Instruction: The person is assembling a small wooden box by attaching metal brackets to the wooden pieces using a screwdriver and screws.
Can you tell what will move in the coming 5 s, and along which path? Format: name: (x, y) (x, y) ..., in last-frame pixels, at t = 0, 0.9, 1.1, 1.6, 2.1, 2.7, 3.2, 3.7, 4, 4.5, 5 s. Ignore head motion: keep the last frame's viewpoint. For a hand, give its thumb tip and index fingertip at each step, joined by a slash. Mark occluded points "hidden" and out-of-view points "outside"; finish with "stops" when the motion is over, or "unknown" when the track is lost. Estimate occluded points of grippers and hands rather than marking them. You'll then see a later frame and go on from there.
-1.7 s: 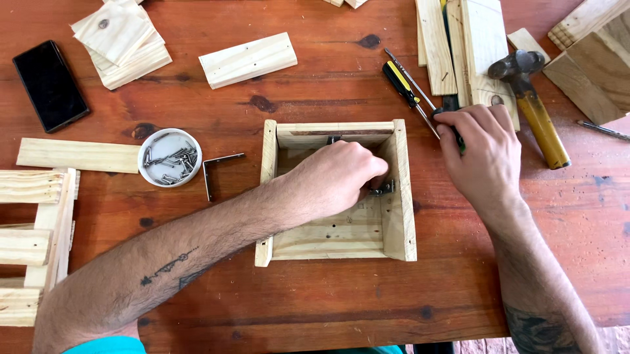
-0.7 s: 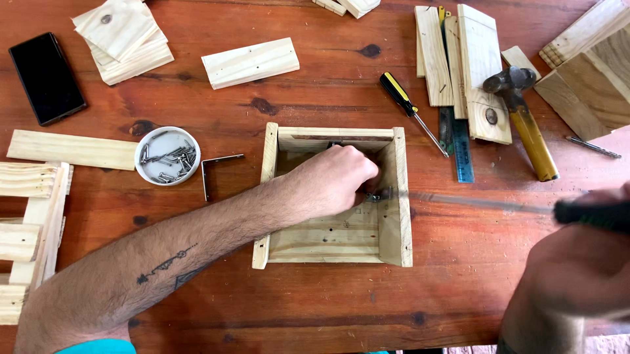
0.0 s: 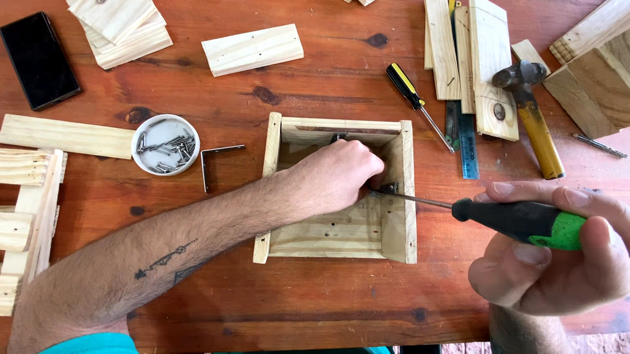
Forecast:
green and black screwdriver: (482, 212) (448, 170) (446, 175) (449, 177) (450, 177) (453, 163) (445, 169) (454, 172) (453, 165) (447, 179) (450, 167)
left hand: (354, 182)/(362, 186) (353, 182)/(356, 183) (352, 182)/(356, 182) (351, 181)/(358, 183) (353, 182)/(354, 181) (352, 181)/(355, 181) (354, 181)/(356, 180) (353, 182)/(357, 181) (344, 174)/(354, 183) (331, 190)/(347, 203) (330, 195)/(337, 209)
right hand: (546, 232)/(607, 226) (465, 171)/(512, 154) (448, 174)/(509, 167) (479, 186)/(522, 158) (453, 182)/(523, 164) (510, 162)/(529, 138) (481, 181)/(512, 153) (478, 179)/(528, 152) (508, 161)/(525, 137) (490, 195)/(516, 171) (522, 184)/(536, 155)

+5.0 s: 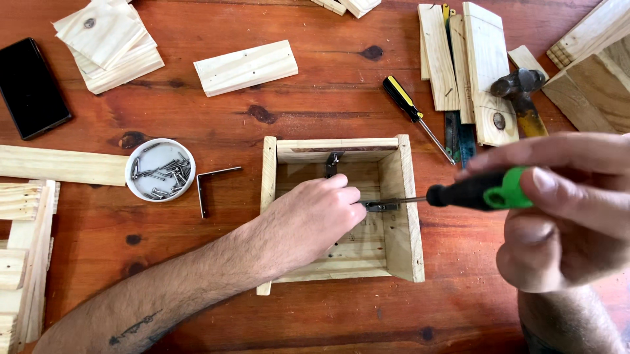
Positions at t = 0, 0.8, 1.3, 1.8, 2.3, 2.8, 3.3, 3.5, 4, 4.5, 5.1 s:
right hand: (526, 215)/(540, 185) (541, 207)/(541, 188) (516, 212)/(537, 193) (501, 209)/(541, 186) (528, 215)/(546, 182) (539, 199)/(549, 181) (524, 204)/(544, 185) (531, 204)/(557, 188) (525, 200)/(548, 185) (510, 196)/(553, 188) (521, 197)/(544, 183)

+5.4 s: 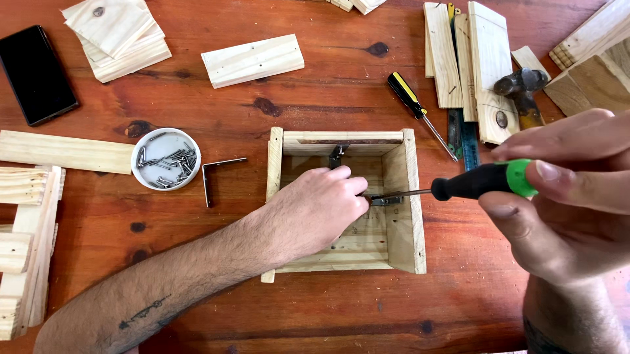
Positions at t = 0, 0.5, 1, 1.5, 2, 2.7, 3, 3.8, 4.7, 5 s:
right hand: (490, 197)/(540, 177) (531, 184)/(545, 172) (523, 179)/(539, 159) (505, 185)/(541, 162) (509, 183)/(552, 164) (489, 184)/(533, 166) (489, 190)/(537, 180) (505, 175)/(548, 167) (506, 203)/(535, 182) (471, 188)/(537, 183)

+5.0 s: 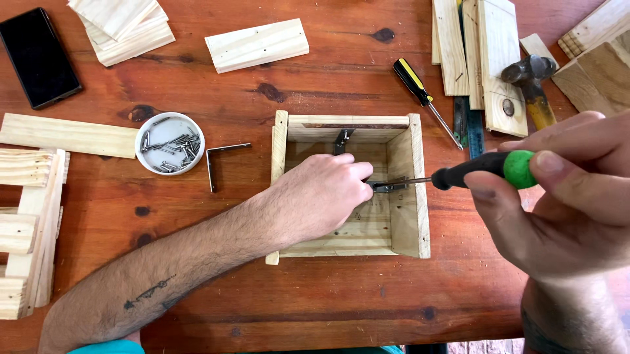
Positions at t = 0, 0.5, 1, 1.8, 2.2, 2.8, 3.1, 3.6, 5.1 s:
green and black screwdriver: (456, 176) (456, 156) (455, 154) (451, 162) (462, 161) (511, 183) (560, 212) (438, 194) (439, 191)
left hand: (345, 195)/(347, 203) (342, 196)/(345, 204) (341, 195)/(345, 203) (341, 193)/(344, 203) (342, 193)/(345, 203) (341, 195)/(344, 203) (340, 194)/(342, 204) (340, 199)/(349, 202) (331, 186)/(344, 192)
right hand: (478, 172)/(546, 165) (521, 155)/(552, 134) (508, 158)/(511, 118) (457, 159)/(514, 122) (498, 167)/(520, 129) (560, 187)/(530, 157) (504, 183)/(528, 177) (408, 210)/(427, 188) (407, 190)/(421, 186)

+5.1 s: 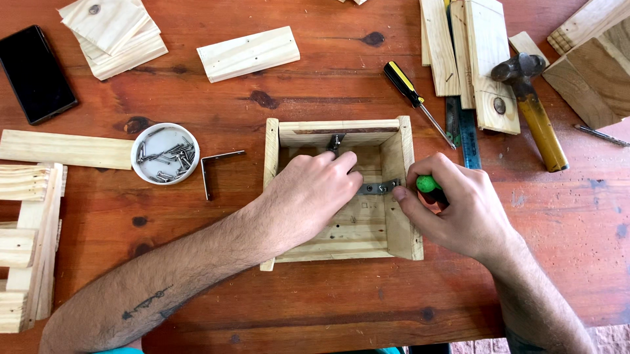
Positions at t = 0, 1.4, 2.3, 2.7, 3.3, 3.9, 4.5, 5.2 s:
green and black screwdriver: (431, 191) (453, 166) stops
small silver screw: hidden hidden hidden hidden hidden hidden (253, 174) (272, 223)
left hand: (326, 189)/(339, 194) (164, 153)/(170, 155) (161, 161)/(173, 165) (156, 158)/(173, 161) (153, 142)/(162, 145) (171, 155)/(180, 159) (255, 191)/(263, 180) (264, 243)/(283, 217)
right hand: (399, 191)/(413, 186) (432, 150)/(440, 151) (430, 150)/(439, 154) stops

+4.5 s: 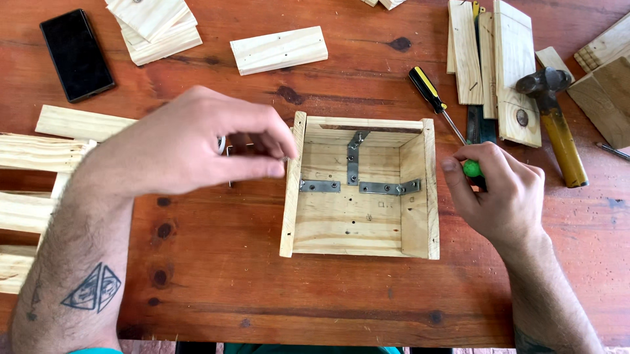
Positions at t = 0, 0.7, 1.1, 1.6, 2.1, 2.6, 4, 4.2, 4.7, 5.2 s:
small silver screw: (285, 159) (303, 206) (305, 223) (311, 221) (317, 228) (321, 216) hidden (199, 101) stops
left hand: (285, 176)/(293, 167) (294, 224)/(314, 201) (302, 241)/(323, 224) (311, 239)/(307, 217) (311, 238)/(300, 224) (321, 212)/(323, 213) (178, 93)/(189, 94) (189, 91)/(198, 93) (200, 153)/(196, 147) (188, 123)/(181, 126)

